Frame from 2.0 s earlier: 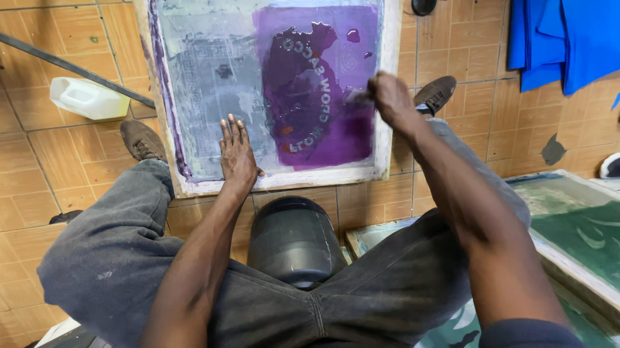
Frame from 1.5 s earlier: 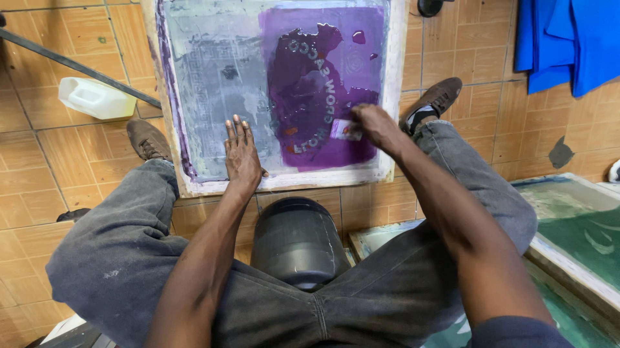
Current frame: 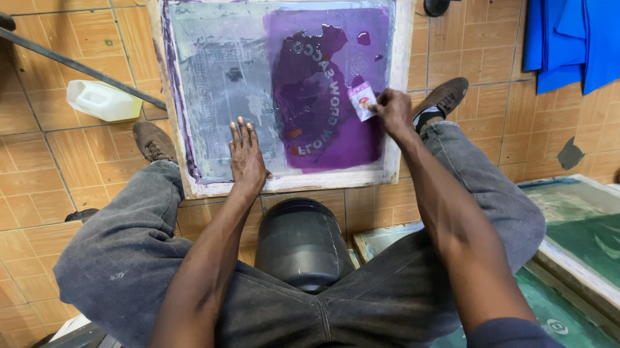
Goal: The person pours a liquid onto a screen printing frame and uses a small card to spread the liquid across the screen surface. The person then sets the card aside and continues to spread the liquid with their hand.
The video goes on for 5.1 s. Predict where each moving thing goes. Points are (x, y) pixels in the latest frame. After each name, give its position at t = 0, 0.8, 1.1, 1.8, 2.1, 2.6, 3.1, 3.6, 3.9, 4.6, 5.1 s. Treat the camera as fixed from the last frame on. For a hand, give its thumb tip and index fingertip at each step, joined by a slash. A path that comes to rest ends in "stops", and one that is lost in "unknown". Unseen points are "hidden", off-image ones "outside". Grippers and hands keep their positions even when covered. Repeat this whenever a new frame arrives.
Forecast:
small white and purple staff ID card: (363, 102) (315, 120) (338, 94) (296, 128) (300, 102) (324, 99) (291, 117) (326, 74) (333, 91) (329, 84) (306, 102)
left hand: (271, 175)/(249, 125) (271, 177)/(249, 126) (270, 177)/(248, 126) (285, 194)/(281, 158) (294, 190)/(289, 153) (292, 188)/(287, 153) (293, 188)/(290, 153) (293, 185)/(296, 143) (288, 156)/(286, 142) (271, 115)/(270, 115) (253, 137)/(227, 101)
right hand: (370, 108)/(374, 103) (325, 127)/(325, 122) (343, 102)/(349, 98) (304, 132)/(306, 126) (308, 108)/(312, 104) (331, 106)/(337, 101) (300, 122)/(303, 118) (328, 84)/(338, 81) (336, 100)/(344, 97) (331, 94)/(340, 90) (314, 108)/(320, 102)

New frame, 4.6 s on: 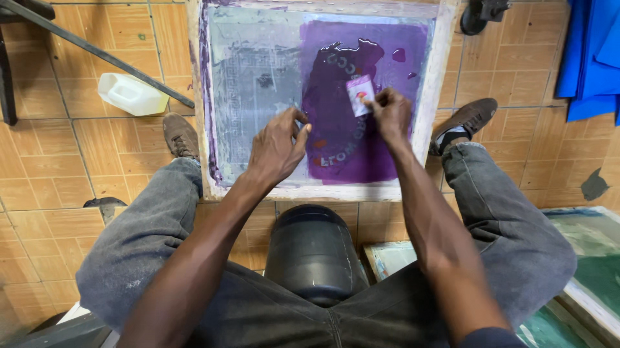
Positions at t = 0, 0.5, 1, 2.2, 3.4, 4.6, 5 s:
small white and purple staff ID card: (361, 96) (337, 112) (337, 83) (333, 73) (343, 83) (366, 99) (387, 90)
left hand: (307, 127)/(306, 126) (281, 143)/(260, 106) (283, 169)/(255, 111) stops
right hand: (362, 105)/(372, 103) (344, 118)/(351, 113) (342, 93)/(349, 89) (336, 80)/(344, 77) (345, 90)/(355, 86) (367, 108)/(377, 106) (387, 100)/(396, 100)

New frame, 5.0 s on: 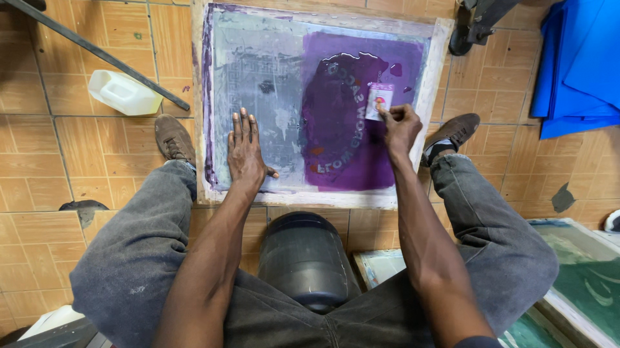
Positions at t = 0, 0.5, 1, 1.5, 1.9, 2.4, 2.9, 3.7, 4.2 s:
small white and purple staff ID card: (380, 102) (325, 98) (350, 66) (354, 124) (346, 109) (338, 82) (331, 70) (328, 118) (315, 62)
right hand: (379, 111)/(389, 111) (332, 101)/(339, 99) (354, 73)/(358, 74) (354, 134)/(361, 133) (344, 120)/(352, 123) (337, 92)/(342, 95) (332, 78)/(341, 80) (336, 113)/(339, 109) (325, 61)/(331, 60)

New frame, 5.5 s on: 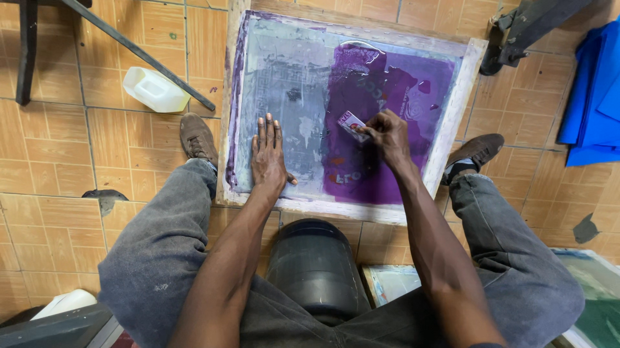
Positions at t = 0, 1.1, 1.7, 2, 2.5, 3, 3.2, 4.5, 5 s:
small white and purple staff ID card: (356, 127) (356, 79) (337, 80) (333, 127) (334, 87) (368, 64) (382, 69) (371, 79) (404, 71)
right hand: (360, 130)/(367, 126) (354, 87)/(361, 92) (353, 71)/(354, 77) (342, 125)/(343, 122) (341, 92)/(347, 90) (369, 68)/(378, 69) (386, 76)/(392, 77) (371, 84)/(383, 85) (405, 73)/(414, 78)

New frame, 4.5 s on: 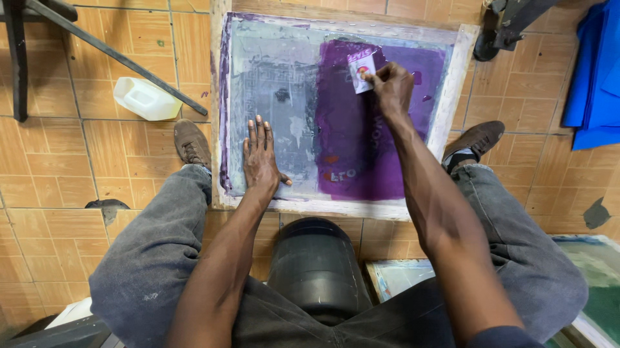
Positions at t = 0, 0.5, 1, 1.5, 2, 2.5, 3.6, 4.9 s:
small white and purple staff ID card: (362, 72) (396, 61) (429, 69) (343, 81) (365, 65) (385, 75) (391, 81) (363, 84)
right hand: (363, 77)/(374, 77) (397, 63)/(407, 68) (430, 77)/(438, 78) (343, 86)/(356, 87) (365, 74)/(373, 77) (385, 83)/(393, 87) (392, 89)/(404, 91) (365, 91)/(375, 95)

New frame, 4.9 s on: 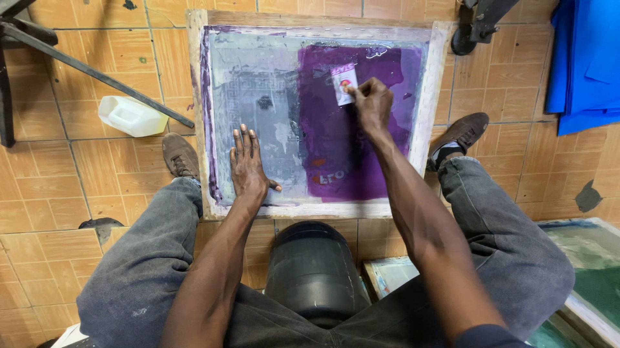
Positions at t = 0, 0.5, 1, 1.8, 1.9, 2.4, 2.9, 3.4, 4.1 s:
small white and purple staff ID card: (345, 84) (384, 74) (402, 68) (418, 85) (419, 88) (373, 75) (402, 69) (434, 59) (409, 84)
right hand: (347, 91)/(357, 94) (386, 79)/(394, 82) (403, 73)/(414, 76) (418, 92)/(425, 98) (417, 95)/(422, 101) (372, 84)/(381, 88) (402, 76)/(409, 79) (436, 52)/(437, 49) (421, 84)/(419, 85)

